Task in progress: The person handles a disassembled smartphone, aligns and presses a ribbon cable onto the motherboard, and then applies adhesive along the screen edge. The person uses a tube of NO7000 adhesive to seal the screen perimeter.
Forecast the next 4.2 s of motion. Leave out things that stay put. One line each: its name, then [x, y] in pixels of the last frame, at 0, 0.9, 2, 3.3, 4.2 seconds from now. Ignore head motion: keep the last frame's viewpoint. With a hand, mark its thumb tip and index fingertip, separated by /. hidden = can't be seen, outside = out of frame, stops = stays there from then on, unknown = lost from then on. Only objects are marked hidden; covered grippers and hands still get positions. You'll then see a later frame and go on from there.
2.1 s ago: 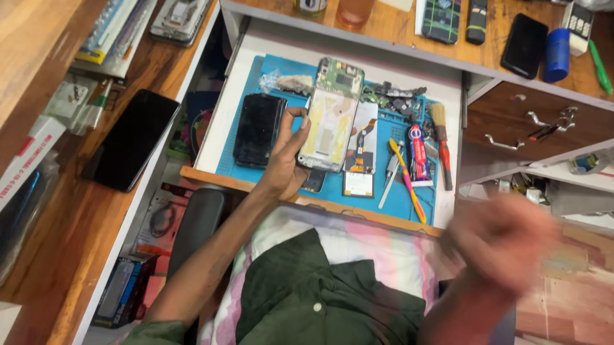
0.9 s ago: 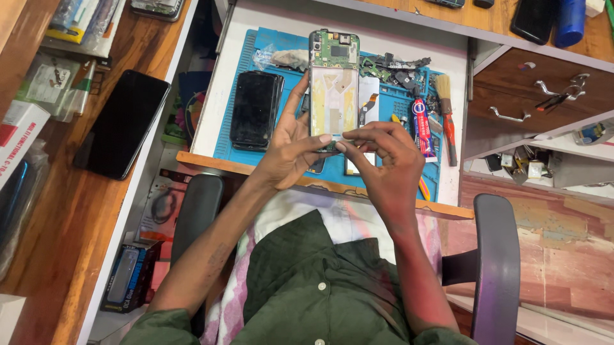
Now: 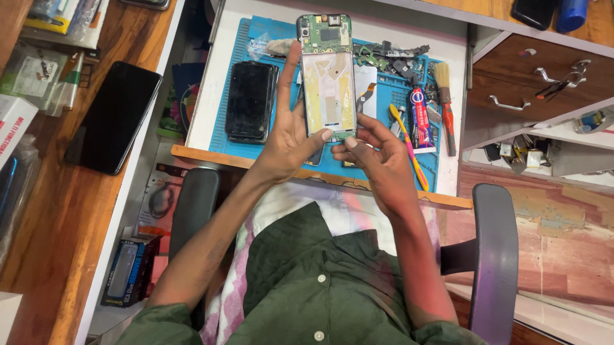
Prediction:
disassembled smartphone frame with motherboard: [327, 79] [290, 66] [275, 70] [314, 94] [314, 95]
small green circuit board: [340, 136] [314, 111] [308, 113] [331, 145] [333, 146]
thin black antenna cable: hidden hidden hidden [369, 94] [344, 109]
left hand: [332, 133]/[289, 56] [306, 114]/[270, 49] [303, 103]/[304, 94] [327, 135]/[331, 134] [328, 134]/[328, 136]
right hand: [350, 142]/[351, 115] [398, 124]/[398, 115] [356, 127]/[360, 116] [365, 101]/[364, 92] [349, 130]/[346, 124]

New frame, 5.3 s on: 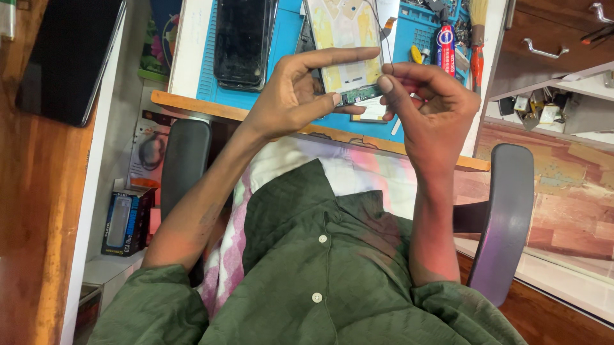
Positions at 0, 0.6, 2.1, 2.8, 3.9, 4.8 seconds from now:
small green circuit board: [360, 94] [360, 97] [359, 98] [360, 97] [347, 96] [348, 96]
thin black antenna cable: [382, 38] [365, 45] [349, 69] [346, 65] hidden [350, 44]
left hand: [337, 97]/[367, 53] [347, 98]/[370, 52] [347, 99]/[366, 52] [350, 97]/[364, 50] [346, 97]/[355, 38] [357, 93]/[294, 11]
right hand: [384, 81]/[391, 67] [380, 87]/[386, 73] [373, 88]/[380, 74] [374, 87]/[380, 72] [366, 96]/[371, 65] [370, 97]/[374, 66]

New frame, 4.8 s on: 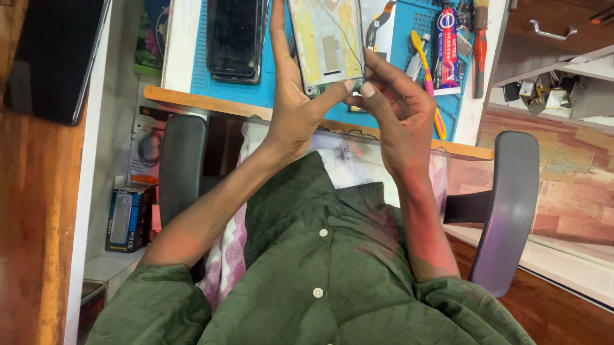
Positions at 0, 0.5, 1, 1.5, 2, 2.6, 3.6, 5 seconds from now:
disassembled smartphone frame with motherboard: [326, 21] [335, 21] [339, 25] [344, 25] [346, 28] [345, 30] [339, 29] [338, 32]
small green circuit board: [342, 88] [348, 88] [355, 94] [353, 96] [356, 96] [354, 99] [338, 97] [340, 100]
thin black antenna cable: [342, 34] [351, 36] [355, 37] [349, 44] [353, 40] [356, 41] [360, 43] [367, 43]
left hand: [351, 84]/[283, 1] [358, 87]/[284, 3] [358, 96]/[297, 0] [356, 99]/outside [351, 98]/[311, 6] [349, 98]/[310, 5] [357, 103]/[298, 3] [362, 101]/[295, 11]
right hand: [365, 88]/[368, 55] [376, 90]/[372, 70] [396, 82]/[388, 76] [392, 83]/[380, 75] [389, 84]/[386, 81] [384, 84]/[382, 85] [382, 88]/[385, 69] [384, 95]/[384, 75]

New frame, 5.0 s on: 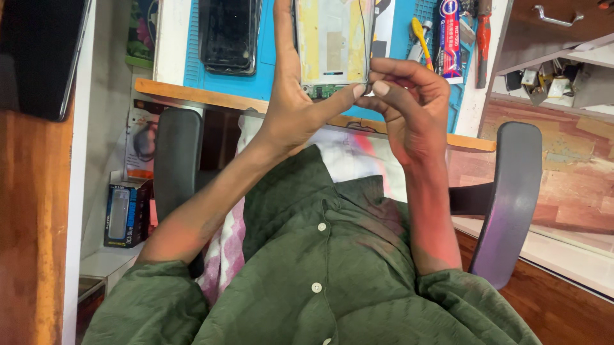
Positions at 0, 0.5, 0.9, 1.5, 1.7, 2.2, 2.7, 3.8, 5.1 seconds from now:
disassembled smartphone frame with motherboard: [334, 19] [345, 22] [336, 19] [340, 21] [347, 21] [354, 26] [355, 27] stops
small green circuit board: [336, 91] [341, 96] [338, 89] [350, 93] [355, 94] [360, 99] [361, 101] hidden hidden
thin black antenna cable: [364, 31] [363, 33] [361, 31] [364, 32] [372, 32] [371, 38] [374, 39] [374, 42] [370, 44]
left hand: [359, 92]/outside [363, 92]/[290, 3] [360, 89]/outside [344, 69]/outside [353, 67]/outside [356, 78]/[315, 8] [356, 81]/[318, 11] [365, 91]/[323, 13] [351, 96]/[320, 27]
right hand: [382, 86]/[381, 65] [374, 85]/[381, 71] [382, 83]/[381, 64] [375, 83]/[378, 65] [373, 87]/[380, 68] [374, 88]/[381, 73] [373, 89]/[382, 73] [371, 89]/[379, 74] [367, 88]/[372, 74]

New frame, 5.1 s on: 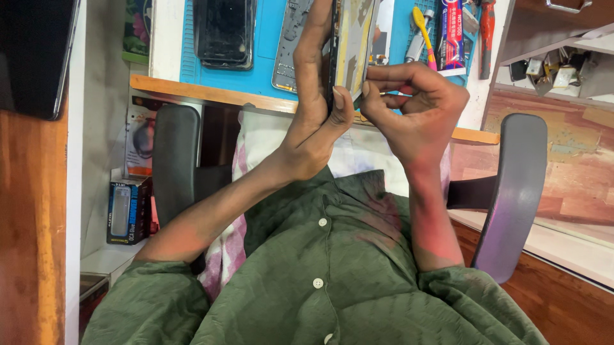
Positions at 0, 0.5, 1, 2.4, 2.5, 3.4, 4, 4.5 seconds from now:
disassembled smartphone frame with motherboard: [354, 25] [355, 25] [348, 28] [353, 34] [354, 34] [370, 37] [377, 38] [385, 39]
small green circuit board: hidden hidden [358, 100] [351, 107] [351, 106] [352, 112] [346, 116] hidden
thin black antenna cable: [369, 38] [372, 39] [375, 39] [391, 46] [391, 46] [402, 45] stops
left hand: [349, 92]/[316, 21] [345, 94]/[323, 21] [350, 83]/[303, 8] [362, 101]/outside [362, 100]/outside [358, 107]/[327, 24] [356, 109]/[338, 33] [363, 110]/[357, 54]
right hand: [366, 84]/[372, 69] [362, 80]/[375, 64] [373, 81]/[375, 69] [389, 91]/[392, 74] [384, 88]/[392, 74] [392, 78]/[399, 78] [393, 65]/[401, 68] [399, 59]/[408, 53]

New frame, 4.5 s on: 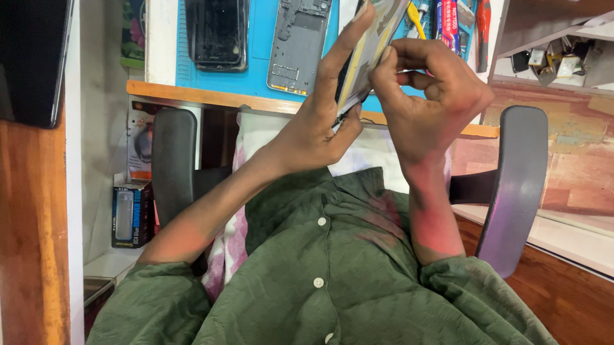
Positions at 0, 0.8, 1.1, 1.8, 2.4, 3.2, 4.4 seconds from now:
disassembled smartphone frame with motherboard: [374, 34] [370, 32] [360, 32] [338, 30] [339, 29] [347, 32] [360, 34]
small green circuit board: hidden hidden [337, 113] [325, 110] [324, 108] [327, 110] [330, 114]
thin black antenna cable: [393, 38] [389, 37] [388, 37] [379, 33] [380, 33] [384, 35] [394, 37]
left hand: [357, 107]/[345, 50] [354, 103]/[343, 51] [352, 103]/[316, 20] [373, 99]/[308, 2] [365, 92]/[309, 6] [365, 92]/[316, 10] [367, 93]/[333, 22]
right hand: [389, 53]/[398, 47] [390, 43]/[390, 39] [393, 47]/[391, 45] [379, 56]/[381, 55] [372, 80]/[380, 51] [373, 72]/[381, 58] [400, 47]/[396, 46]

